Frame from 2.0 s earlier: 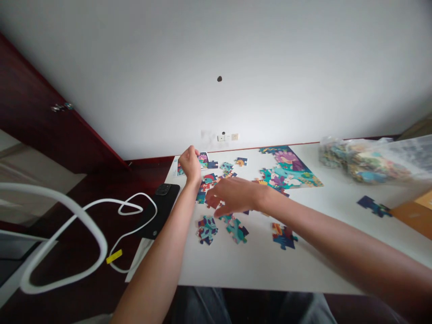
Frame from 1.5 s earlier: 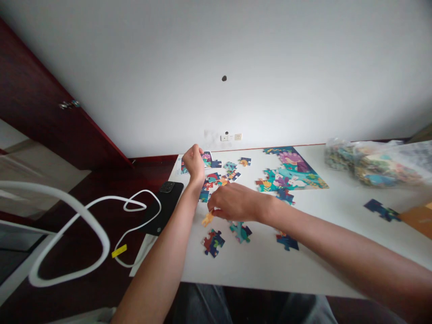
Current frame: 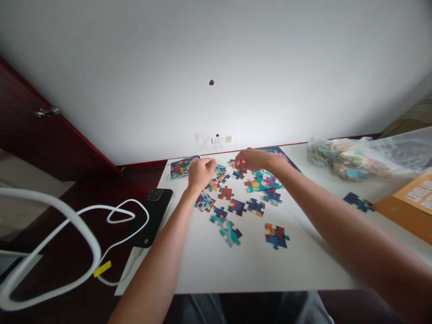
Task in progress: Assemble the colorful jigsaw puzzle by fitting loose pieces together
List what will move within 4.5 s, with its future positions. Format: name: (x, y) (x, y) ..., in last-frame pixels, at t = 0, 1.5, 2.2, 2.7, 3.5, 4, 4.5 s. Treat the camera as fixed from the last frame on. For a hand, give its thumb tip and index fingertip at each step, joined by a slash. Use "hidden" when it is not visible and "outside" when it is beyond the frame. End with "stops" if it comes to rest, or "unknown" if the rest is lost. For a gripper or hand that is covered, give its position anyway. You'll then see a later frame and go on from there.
red and navy puzzle piece: (240, 171) (231, 177) hidden hidden hidden hidden hidden
orange patterned puzzle piece: (214, 186) (214, 186) (214, 186) (218, 181) (250, 167) (250, 172) (255, 168)
left hand: (214, 161)/(213, 172) (211, 159)/(217, 155) (199, 157)/(204, 165) (200, 156)/(205, 165) (222, 166)/(222, 176) (231, 175)/(233, 179) (236, 180)/(240, 171)
right hand: (240, 168)/(236, 170) (234, 167)/(224, 162) (233, 183)/(229, 182) (216, 189)/(214, 181) (251, 165)/(247, 165) stops

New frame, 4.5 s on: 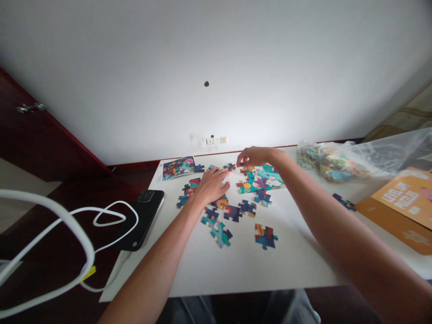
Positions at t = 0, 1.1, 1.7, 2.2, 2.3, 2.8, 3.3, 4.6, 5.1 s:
orange patterned puzzle piece: (247, 169) (240, 172) (240, 177) (240, 179) (240, 179) (239, 177) (239, 177) hidden hidden
left hand: (228, 181)/(233, 172) (227, 177)/(230, 173) (236, 192)/(241, 190) (237, 192)/(241, 191) (237, 191)/(241, 190) (214, 168)/(216, 170) (213, 172)/(216, 171) (205, 170)/(207, 168) (205, 169)/(207, 166)
right hand: (245, 169)/(237, 167) (243, 174)/(237, 169) (241, 174)/(234, 175) (241, 178)/(235, 172) (241, 179)/(235, 172) (246, 174)/(245, 171) (229, 166)/(217, 163) (227, 193)/(216, 185) (223, 192)/(219, 189)

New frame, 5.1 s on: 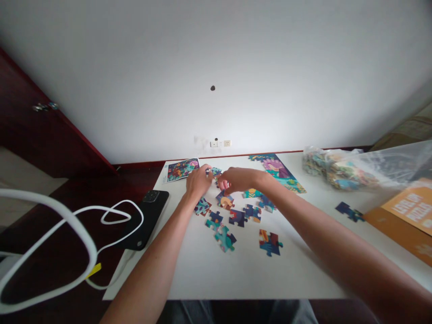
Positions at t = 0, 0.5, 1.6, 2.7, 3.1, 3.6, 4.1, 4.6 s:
reddish-brown puzzle piece: (225, 199) (227, 201) (234, 182) (233, 180) (229, 173) (229, 178) stops
left hand: (210, 172)/(211, 169) (198, 160)/(203, 160) (217, 178)/(223, 183) (230, 184)/(235, 175) (229, 178)/(230, 166) (226, 181)/(229, 169) stops
right hand: (227, 195)/(223, 192) (229, 204)/(227, 192) (241, 177)/(233, 176) (243, 174)/(238, 172) (236, 174)/(233, 175) (241, 172)/(237, 169) (242, 176)/(238, 173) (245, 175)/(238, 173)

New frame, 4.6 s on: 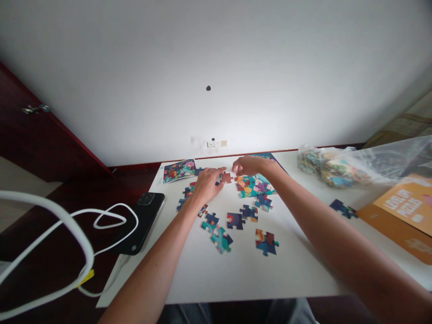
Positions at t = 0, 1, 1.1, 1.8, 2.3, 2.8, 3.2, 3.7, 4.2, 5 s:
left hand: (222, 181)/(227, 169) (217, 177)/(220, 174) (222, 181)/(225, 175) (229, 184)/(234, 180) (230, 186)/(237, 183) (231, 186)/(237, 181) (232, 186)/(236, 176) (229, 180)/(230, 172) (225, 178)/(229, 174) (218, 170)/(218, 173)
right hand: (241, 175)/(234, 173) (245, 170)/(237, 171) (244, 169)/(237, 170) (241, 170)/(238, 170) (244, 182)/(236, 169) (243, 183)/(235, 170) (244, 182)/(236, 170) (244, 181)/(237, 170) (244, 181)/(237, 170) (249, 174)/(244, 169)

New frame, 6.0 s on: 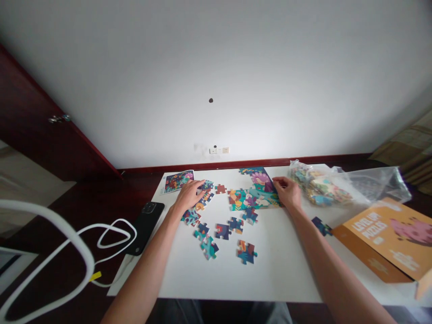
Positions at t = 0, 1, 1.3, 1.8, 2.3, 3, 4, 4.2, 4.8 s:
teal and navy puzzle piece: hidden (229, 189) (229, 189) (229, 189) (229, 189) (248, 180) (233, 188) (223, 185) (215, 179)
left hand: (204, 191)/(207, 182) (220, 194)/(223, 186) (215, 192)/(218, 182) (187, 178)/(189, 178) (193, 177)/(194, 179) (234, 215)/(235, 208) (231, 192)/(229, 188) (222, 187)/(219, 185) (213, 181)/(211, 181)
right hand: (275, 182)/(273, 180) (273, 182)/(271, 182) (272, 183)/(269, 182) (245, 189)/(243, 182) (234, 194)/(233, 195) (255, 184)/(253, 176) (240, 189)/(242, 185) (240, 202)/(236, 196) (240, 233)/(237, 224)

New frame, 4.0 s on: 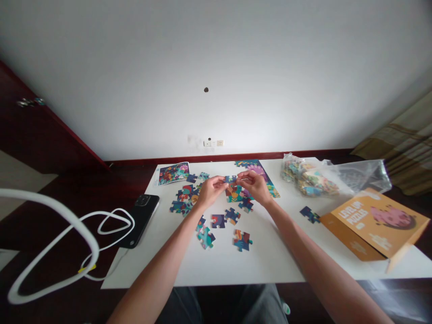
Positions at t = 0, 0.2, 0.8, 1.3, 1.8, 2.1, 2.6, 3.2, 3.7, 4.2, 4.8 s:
navy puzzle piece with tan patch: (232, 216) (232, 216) (233, 217) (223, 167) (223, 170) (222, 171) (225, 171) stops
teal and navy puzzle piece: (230, 180) (220, 178) (212, 172) (207, 170) (210, 171) (212, 172) (217, 172) (221, 178) (222, 176) stops
left hand: (229, 184)/(226, 180) (219, 179)/(216, 178) (210, 173)/(208, 174) (208, 171)/(205, 173) (210, 173)/(207, 173) (213, 174)/(210, 175) (213, 177)/(213, 173) (222, 186)/(223, 181) (218, 184)/(225, 179) (218, 183)/(222, 176) (217, 183)/(220, 178)
right hand: (238, 182)/(239, 177) (237, 194)/(233, 188) (237, 223)/(233, 215) (222, 168)/(223, 167) (223, 173)/(223, 171) (221, 176)/(220, 172) (225, 173)/(224, 168) (225, 177)/(226, 173) (232, 173)/(229, 168) (229, 173)/(227, 169) (228, 174)/(224, 172)

